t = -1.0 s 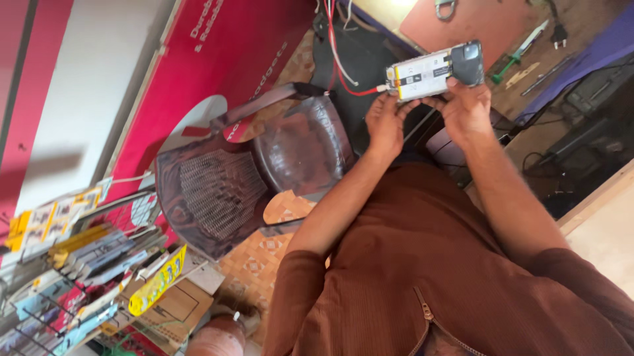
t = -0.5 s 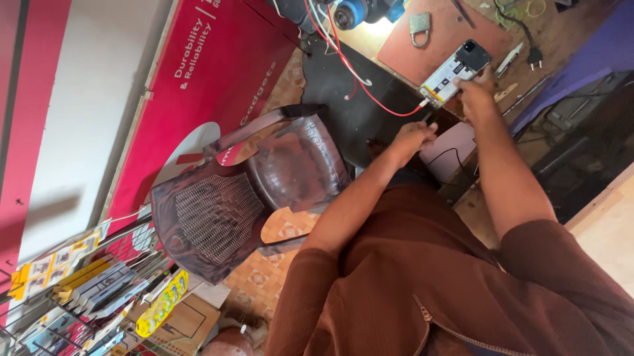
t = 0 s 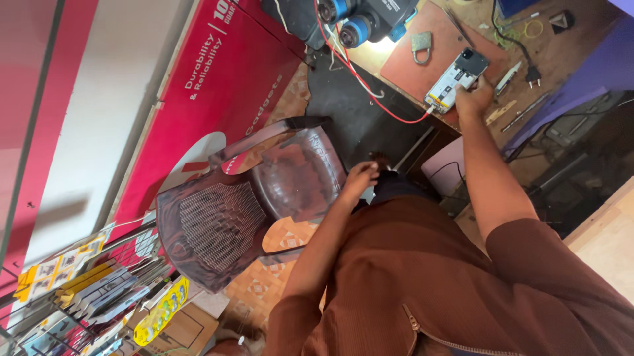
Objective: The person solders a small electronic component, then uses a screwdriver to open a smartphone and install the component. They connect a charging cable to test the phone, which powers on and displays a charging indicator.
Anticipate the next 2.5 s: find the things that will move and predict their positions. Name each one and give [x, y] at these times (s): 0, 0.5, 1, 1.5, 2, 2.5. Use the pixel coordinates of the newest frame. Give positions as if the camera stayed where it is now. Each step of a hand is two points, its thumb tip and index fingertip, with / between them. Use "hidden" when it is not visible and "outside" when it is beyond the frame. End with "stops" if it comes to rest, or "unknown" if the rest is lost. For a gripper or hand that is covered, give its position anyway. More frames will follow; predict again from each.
left hand: [384, 152]/[386, 150] [329, 201]/[326, 203] [325, 218]/[322, 219] [327, 207]/[324, 208] [324, 217]/[321, 218] [321, 225]/[318, 228]
right hand: [445, 63]/[462, 47] [457, 65]/[465, 63] [419, 110]/[422, 88] [416, 105]/[422, 80] [422, 108]/[422, 82] [416, 106]/[426, 75]

